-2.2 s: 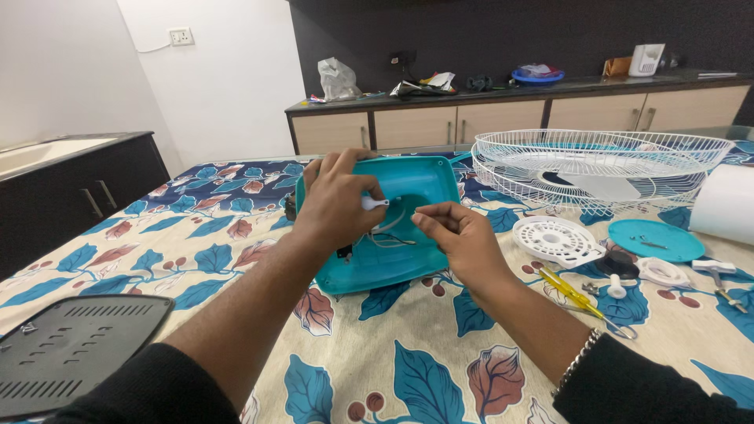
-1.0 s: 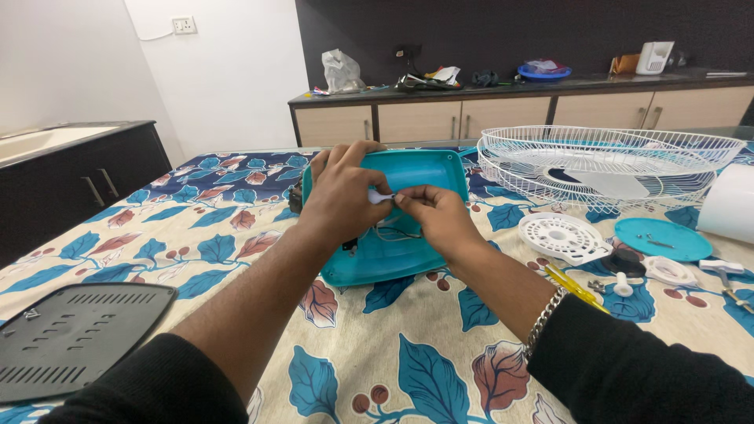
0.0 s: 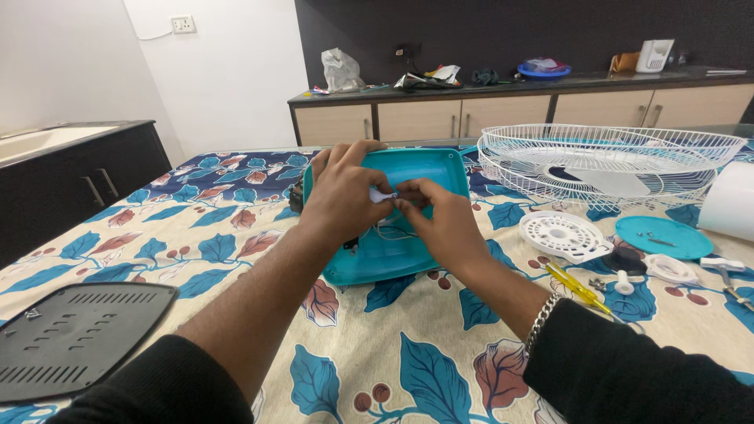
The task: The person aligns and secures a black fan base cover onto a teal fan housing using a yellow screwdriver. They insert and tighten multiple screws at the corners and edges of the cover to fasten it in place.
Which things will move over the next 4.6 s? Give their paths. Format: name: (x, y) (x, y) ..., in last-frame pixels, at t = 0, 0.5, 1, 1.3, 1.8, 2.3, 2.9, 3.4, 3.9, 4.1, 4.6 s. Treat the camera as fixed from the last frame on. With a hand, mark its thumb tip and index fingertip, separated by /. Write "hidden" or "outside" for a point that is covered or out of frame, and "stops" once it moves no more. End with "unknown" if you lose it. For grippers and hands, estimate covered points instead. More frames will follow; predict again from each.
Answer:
yellow screwdriver: (580, 291) (580, 293) (581, 295) (581, 297) (520, 211) (428, 197) (419, 190) (402, 193) (400, 196) (399, 198) hidden
right hand: (398, 204)/(399, 187) (400, 203)/(404, 195) (477, 223)/(495, 226) (546, 289)/(564, 279) (517, 201)/(526, 202) (429, 207)/(441, 190) (418, 202)/(432, 181) (402, 205)/(400, 172) (391, 222)/(377, 187) (406, 216)/(390, 178) (400, 225)/(380, 191)

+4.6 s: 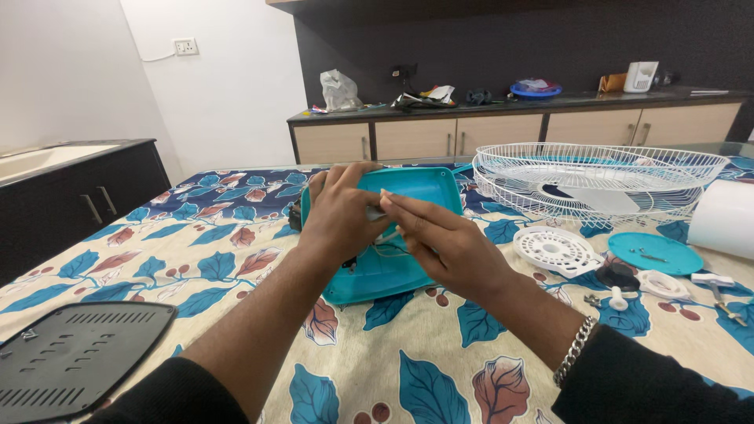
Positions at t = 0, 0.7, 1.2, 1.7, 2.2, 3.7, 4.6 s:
right hand: (401, 241)/(382, 209) (396, 240)/(384, 208) (404, 231)/(393, 201) (398, 239)/(385, 208) (395, 231)/(386, 214) (409, 232)/(392, 201) (396, 251)/(381, 231)

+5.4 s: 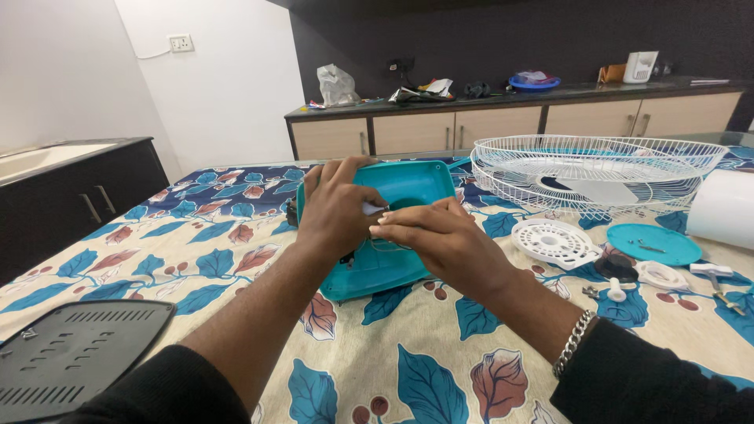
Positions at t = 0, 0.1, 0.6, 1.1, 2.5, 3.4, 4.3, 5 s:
yellow screwdriver: hidden hidden hidden (419, 211) (532, 312) stops
black fan base cover: (66, 358) (66, 358) (66, 358) (66, 358) (67, 358) (116, 351) (240, 338) (242, 341)
left hand: (386, 217)/(382, 207) (386, 218)/(382, 208) (386, 218)/(380, 208) (386, 220)/(380, 210) (56, 341)/(44, 367) (17, 365)/(37, 360) (181, 332)/(188, 313) (202, 316)/(201, 300)
right hand: (399, 244)/(376, 231) (399, 245)/(378, 232) (395, 240)/(390, 224) (411, 221)/(425, 188) (427, 274)/(438, 257) (378, 308)/(386, 292) (329, 366)/(322, 340) (323, 382)/(312, 372)

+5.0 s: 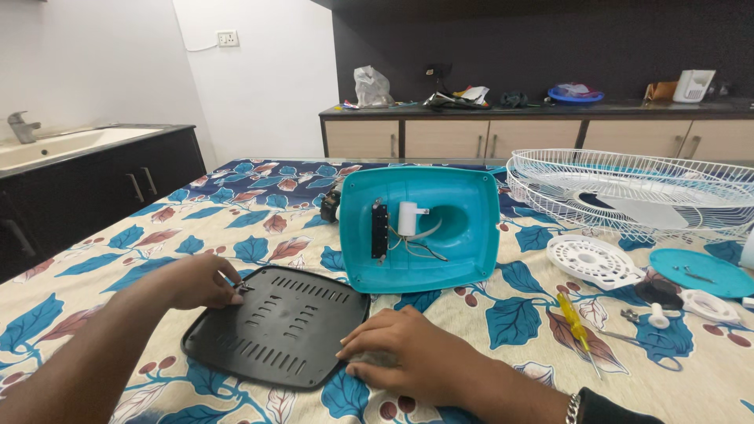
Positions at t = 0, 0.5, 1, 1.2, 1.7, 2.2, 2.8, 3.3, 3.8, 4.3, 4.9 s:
small metal screws: (244, 286) (253, 286) (252, 290) (254, 289) (258, 298) (388, 291) (431, 308) (430, 309) (429, 310) (432, 309) hidden
left hand: (238, 300)/(238, 285) (252, 294)/(251, 279) (250, 290)/(252, 288) (254, 289)/(251, 293) (252, 298)/(253, 292) (377, 297)/(379, 289) (335, 274)/(338, 256) (248, 313)/(238, 292) (246, 308)/(246, 307) (249, 302)/(252, 301) (429, 303)/(434, 299)
right hand: (358, 375)/(345, 364) (358, 375)/(349, 365) (359, 374)/(353, 370) (360, 374)/(354, 369) (361, 354)/(357, 347) (440, 260)/(398, 278) (444, 271)/(411, 280) (440, 269)/(413, 283) (436, 270)/(412, 285) (440, 271)/(413, 283) (436, 276)/(413, 286)

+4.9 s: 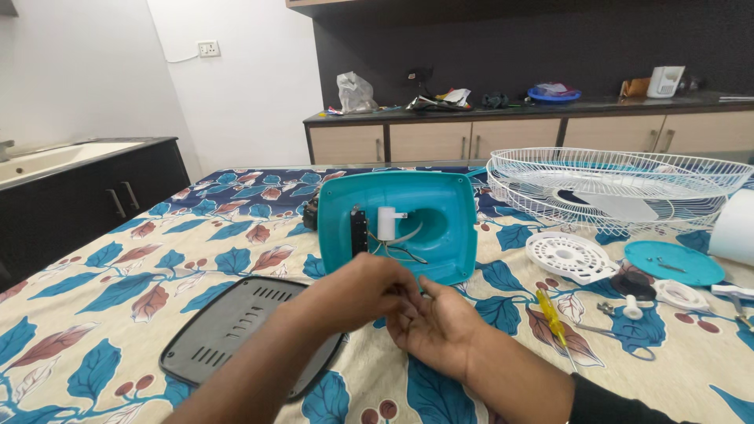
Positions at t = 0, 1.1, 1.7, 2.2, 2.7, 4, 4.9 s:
yellow screwdriver: (554, 323) (605, 308) (665, 327) hidden hidden (669, 327) (669, 327)
black fan base cover: (252, 336) (252, 336) (252, 336) (252, 336) (252, 336) (255, 336) (339, 214)
left hand: (408, 304)/(414, 299) (461, 324)/(466, 310) (452, 329)/(457, 313) (450, 333)/(456, 319) (450, 331)/(456, 319) (183, 309)/(189, 310) (234, 207)/(237, 190)
right hand: (417, 276)/(395, 287) (572, 279)/(597, 300) (624, 262)/(635, 279) (517, 288)/(528, 287) (538, 287)/(535, 286) (378, 370)/(381, 347) (448, 214)/(434, 223)

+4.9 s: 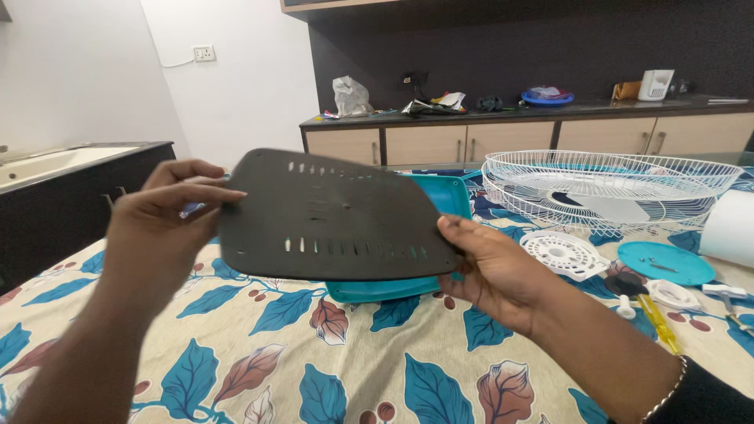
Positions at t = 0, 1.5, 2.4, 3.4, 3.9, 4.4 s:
black fan base cover: (336, 218) (394, 239) (398, 246) (399, 247) (383, 241) (382, 245)
left hand: (232, 212)/(235, 195) (327, 260)/(317, 243) (324, 254)/(318, 223) (343, 269)/(311, 217) (330, 266)/(303, 225) (368, 219)/(346, 166)
right hand: (444, 217)/(430, 226) (470, 241)/(474, 218) (473, 239)/(473, 232) (472, 239)/(469, 231) (449, 234)/(452, 240) (446, 238)/(450, 249)

